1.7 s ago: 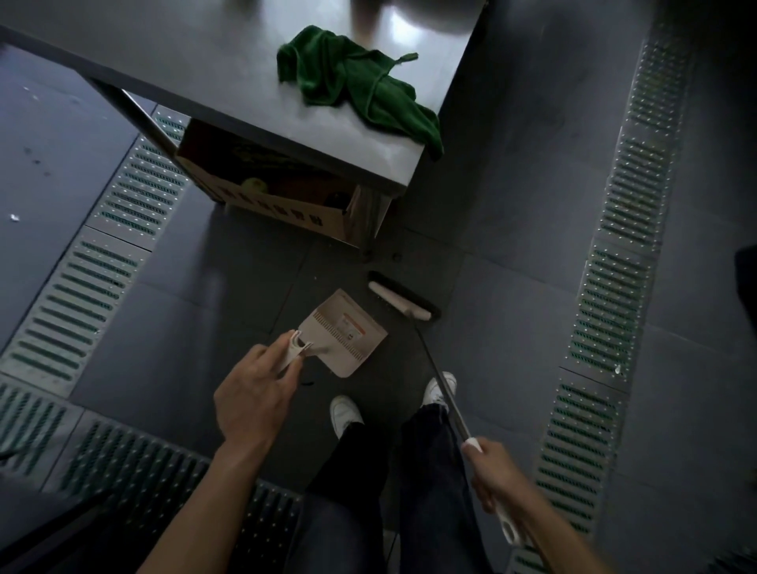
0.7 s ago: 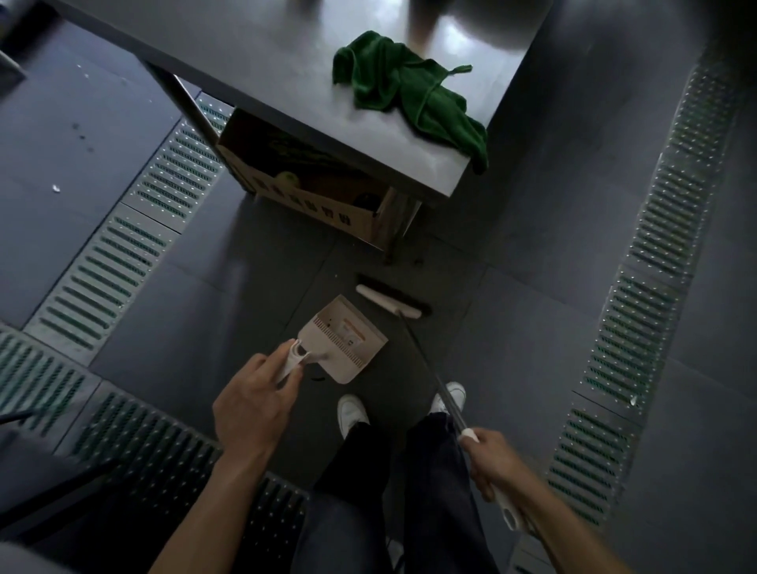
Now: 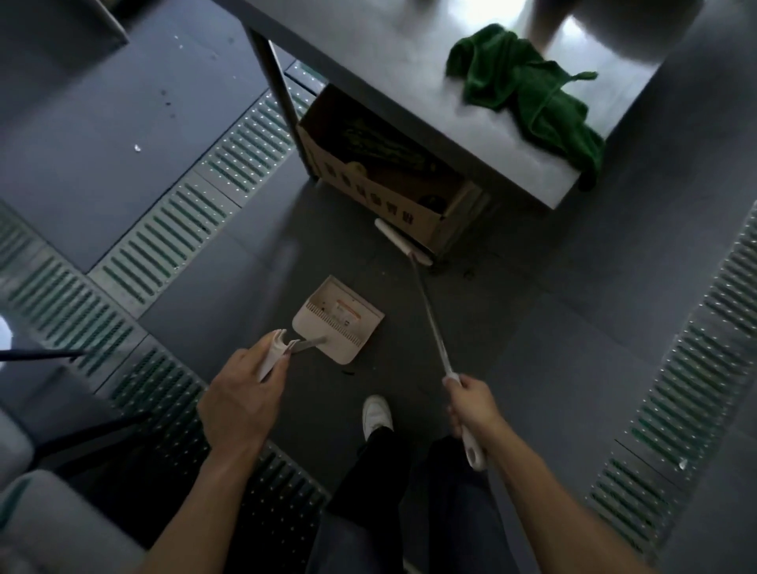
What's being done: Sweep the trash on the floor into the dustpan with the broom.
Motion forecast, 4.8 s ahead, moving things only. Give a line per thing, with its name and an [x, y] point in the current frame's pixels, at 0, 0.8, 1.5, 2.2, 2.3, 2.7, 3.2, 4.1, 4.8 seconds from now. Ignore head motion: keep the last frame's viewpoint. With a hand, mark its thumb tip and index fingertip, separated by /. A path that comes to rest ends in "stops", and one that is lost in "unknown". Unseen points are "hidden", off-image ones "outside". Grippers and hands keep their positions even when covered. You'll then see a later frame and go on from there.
beige long-handled dustpan: [337, 322] [307, 327] [277, 320] [271, 366] [276, 369] [276, 390] [297, 495] [257, 567] [134, 312]
white broom with metal handle: [432, 320] [370, 325] [351, 315] [395, 316] [384, 335] [362, 411] [461, 410] [360, 551] [237, 271]
left hand: [284, 351]/[274, 331] [251, 343]/[238, 324] [225, 330]/[212, 314] [228, 390]/[218, 368] [236, 390]/[223, 370] [232, 405]/[219, 384] outside/[216, 555] outside [18, 388]/[7, 377]
right hand: [449, 383]/[443, 393] [415, 392]/[413, 410] [383, 356]/[383, 370] [427, 366]/[426, 380] [417, 388]/[417, 404] [439, 480]/[440, 507] [512, 468]/[505, 479] outside [290, 330]/[290, 343]

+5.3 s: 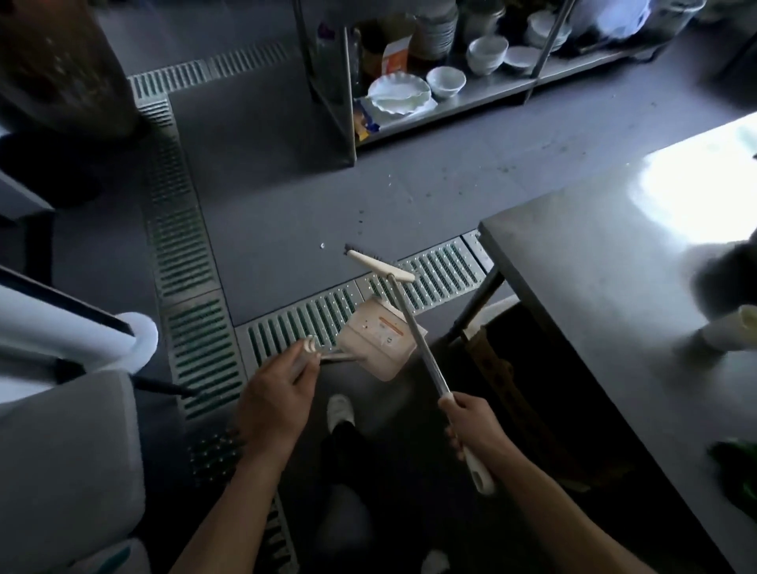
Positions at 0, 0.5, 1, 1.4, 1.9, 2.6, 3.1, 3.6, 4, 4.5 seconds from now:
beige long-handled dustpan: [376, 341] [388, 145] [455, 48] [505, 7] outside outside outside outside outside outside
white broom with metal handle: [419, 338] [419, 160] [484, 74] [525, 36] [614, 7] outside outside outside outside outside
left hand: [316, 355]/[305, 343] [342, 145]/[338, 141] [421, 44]/[419, 35] outside outside outside outside outside outside outside
right hand: [442, 400]/[436, 410] [424, 208]/[418, 220] [476, 108]/[470, 110] [514, 66]/[510, 70] [594, 33]/[592, 37] [734, 14]/[731, 23] outside outside outside outside

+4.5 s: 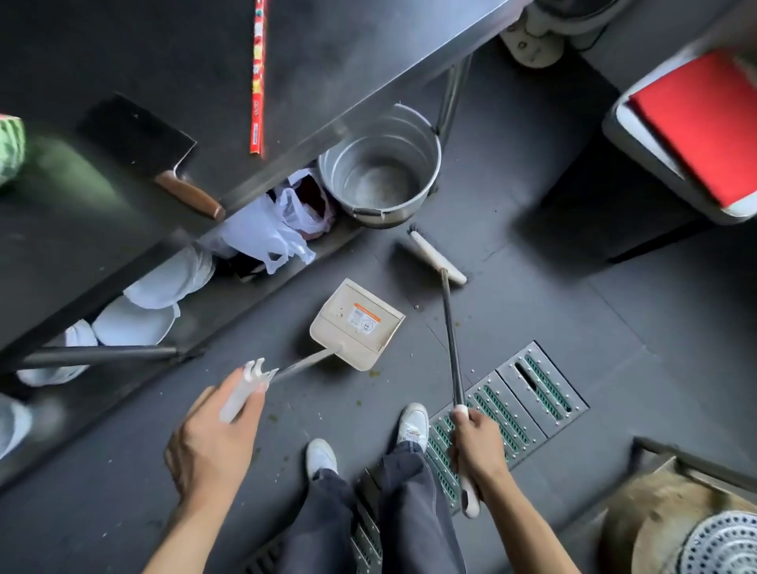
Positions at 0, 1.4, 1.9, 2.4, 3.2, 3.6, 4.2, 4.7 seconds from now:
beige long-handled dustpan: [355, 328] [183, 445] [164, 463] [193, 458] [119, 546] outside outside outside
white broom with metal handle: [452, 337] [305, 370] [280, 428] [333, 405] [267, 461] [234, 550] [459, 549] outside
left hand: [258, 385]/[249, 368] [104, 569]/[94, 552] outside/[83, 560] [104, 572]/[93, 555] outside outside outside outside
right hand: [454, 418]/[455, 431] [323, 419]/[319, 432] [313, 507]/[309, 527] [344, 470]/[338, 485] [288, 522]/[279, 544] outside outside outside

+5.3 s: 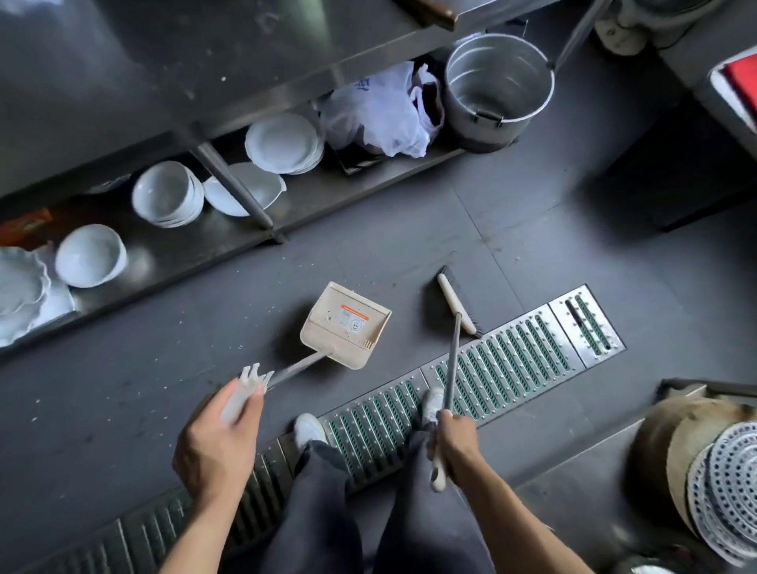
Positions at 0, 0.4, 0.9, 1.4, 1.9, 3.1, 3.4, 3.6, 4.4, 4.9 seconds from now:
beige long-handled dustpan: [344, 328] [231, 345] [187, 347] [170, 353] [131, 364] outside outside outside outside outside
white broom with metal handle: [453, 360] [333, 370] [309, 339] [277, 332] [276, 367] [59, 439] [78, 411] [122, 369] [80, 422] [15, 475]
left hand: [256, 388]/[242, 380] [159, 414]/[151, 407] [112, 425]/[105, 417] [95, 434]/[85, 432] [34, 445]/[29, 446] outside outside outside outside outside
right hand: [441, 417]/[432, 430] [334, 442]/[324, 456] [307, 389]/[298, 404] [292, 399]/[284, 412] [266, 431]/[254, 441] [79, 498]/[68, 516] [102, 471]/[91, 488] [137, 423]/[129, 434] [106, 486]/[96, 508] [9, 546]/outside

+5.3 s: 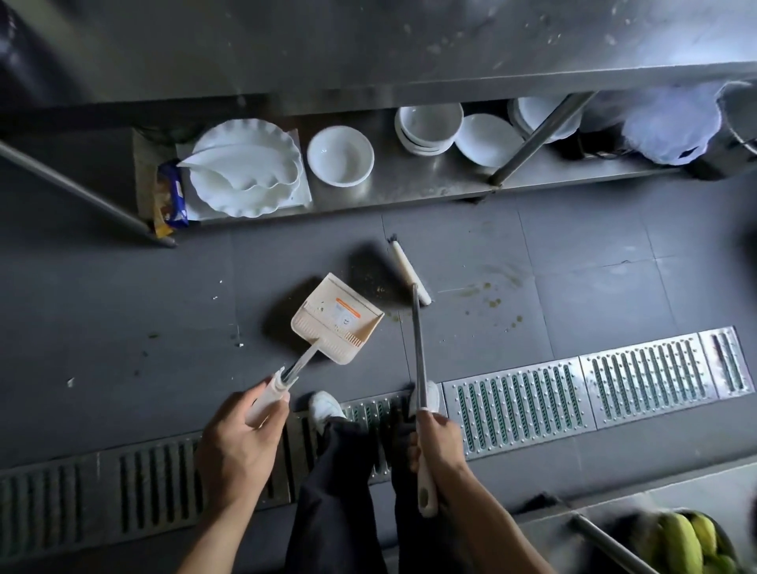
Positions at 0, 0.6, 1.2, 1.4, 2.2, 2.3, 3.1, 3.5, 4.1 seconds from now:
beige long-handled dustpan: [336, 321] [372, 350] [415, 366] [439, 360] [428, 354] [419, 348] [293, 323] [257, 309] [208, 304]
white broom with metal handle: [419, 346] [437, 383] [532, 404] [552, 428] [537, 357] [534, 346] [422, 311] [399, 321] [344, 305]
left hand: [284, 395]/[273, 382] [289, 410]/[271, 408] [338, 419]/[321, 416] [355, 404]/[335, 394] [341, 405]/[321, 398] [331, 403]/[311, 396] [196, 384]/[183, 379] [163, 366]/[154, 358] [103, 367]/[96, 357]
right hand: [422, 421]/[415, 430] [424, 445]/[414, 458] [511, 475]/[496, 486] [516, 478]/[500, 486] [511, 410]/[500, 419] [505, 396]/[491, 405] [410, 371]/[398, 382] [372, 363]/[360, 368] [330, 372]/[316, 381]

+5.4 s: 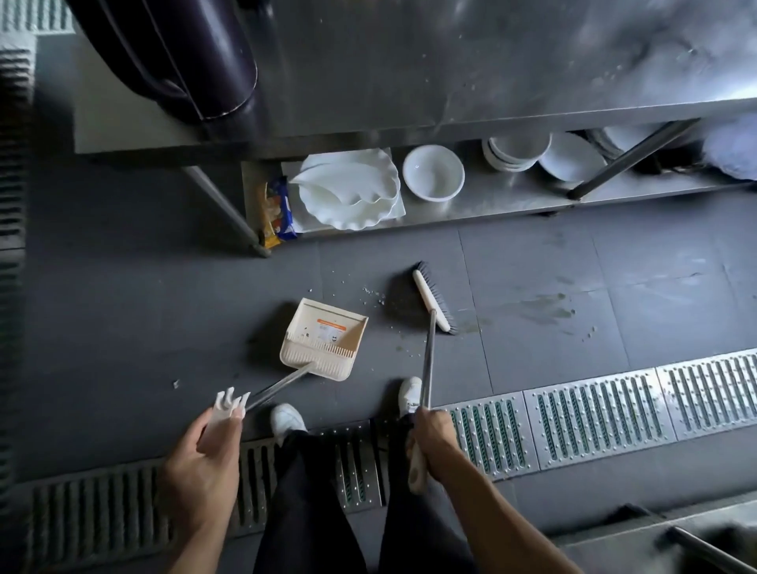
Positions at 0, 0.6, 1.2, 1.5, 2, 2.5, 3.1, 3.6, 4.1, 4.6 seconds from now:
beige long-handled dustpan: [322, 342] [214, 345] [218, 357] [210, 361] [184, 371] [166, 388] [107, 373] [63, 365] [93, 417] [25, 435]
white broom with metal handle: [429, 355] [363, 391] [304, 367] [302, 361] [322, 348] [294, 374] [227, 384] [209, 411] [229, 453] [137, 434]
small pile of trash crumbs: [374, 296] [374, 296] [374, 296] [374, 296] [374, 296] [285, 314] hidden hidden [149, 353] [149, 353]
left hand: [233, 410]/[218, 410] [134, 414]/[130, 409] [127, 429]/[119, 427] [114, 438]/[105, 439] [80, 474]/[69, 470] [38, 486]/[33, 481] outside outside outside outside
right hand: [417, 414]/[409, 431] [348, 466]/[330, 479] [283, 426]/[270, 442] [302, 434]/[287, 454] [313, 410]/[311, 421] [311, 443]/[302, 465] [213, 448]/[195, 467] [188, 488]/[172, 507] [186, 528]/[163, 545] [106, 523]/[81, 545]

